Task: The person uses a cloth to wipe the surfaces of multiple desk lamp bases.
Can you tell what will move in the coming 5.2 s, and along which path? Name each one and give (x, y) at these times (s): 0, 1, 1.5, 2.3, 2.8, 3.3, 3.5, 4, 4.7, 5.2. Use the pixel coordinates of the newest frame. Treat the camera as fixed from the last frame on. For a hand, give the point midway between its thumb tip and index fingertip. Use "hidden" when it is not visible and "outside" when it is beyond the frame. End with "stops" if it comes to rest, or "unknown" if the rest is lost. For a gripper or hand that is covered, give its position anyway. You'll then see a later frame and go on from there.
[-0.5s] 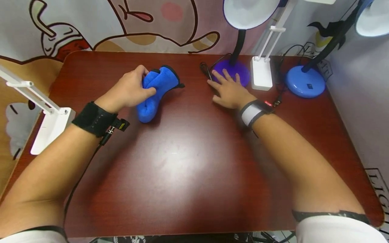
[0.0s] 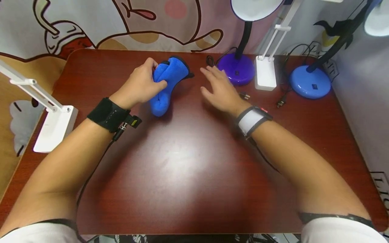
blue cloth with black trim: (168, 82) (209, 101) (215, 102) (218, 110) (204, 114) (200, 130) (200, 118) (201, 138) (206, 138) (217, 111)
white folding desk lamp: (58, 116) (58, 116) (67, 113) (188, 103) (196, 100) (196, 101) (196, 99) (197, 102) stops
left hand: (161, 75) (58, 109) (68, 108) (190, 103) stops
right hand: (200, 77) (211, 95) (219, 96) (223, 106) (207, 116) (198, 130) (199, 124) (196, 144) (207, 139) (216, 92)

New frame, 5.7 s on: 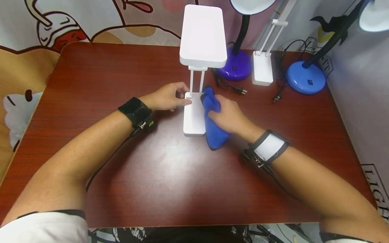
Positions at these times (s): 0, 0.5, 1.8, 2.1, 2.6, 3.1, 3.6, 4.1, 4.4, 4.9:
blue cloth with black trim: (214, 119) (215, 131) (166, 88) (177, 108) (177, 112) (170, 87) (188, 85) (172, 72) (144, 54) (151, 57)
white folding desk lamp: (195, 97) (195, 97) (195, 97) (197, 97) (197, 97) (196, 97) (197, 97) (197, 94) (195, 75) (191, 54)
left hand: (189, 98) (189, 98) (162, 78) (180, 99) (181, 103) (173, 79) (193, 79) (170, 61) (136, 42) (142, 45)
right hand: (210, 102) (209, 116) (187, 110) (186, 121) (187, 121) (188, 122) (188, 122) (186, 121) (185, 99) (184, 73)

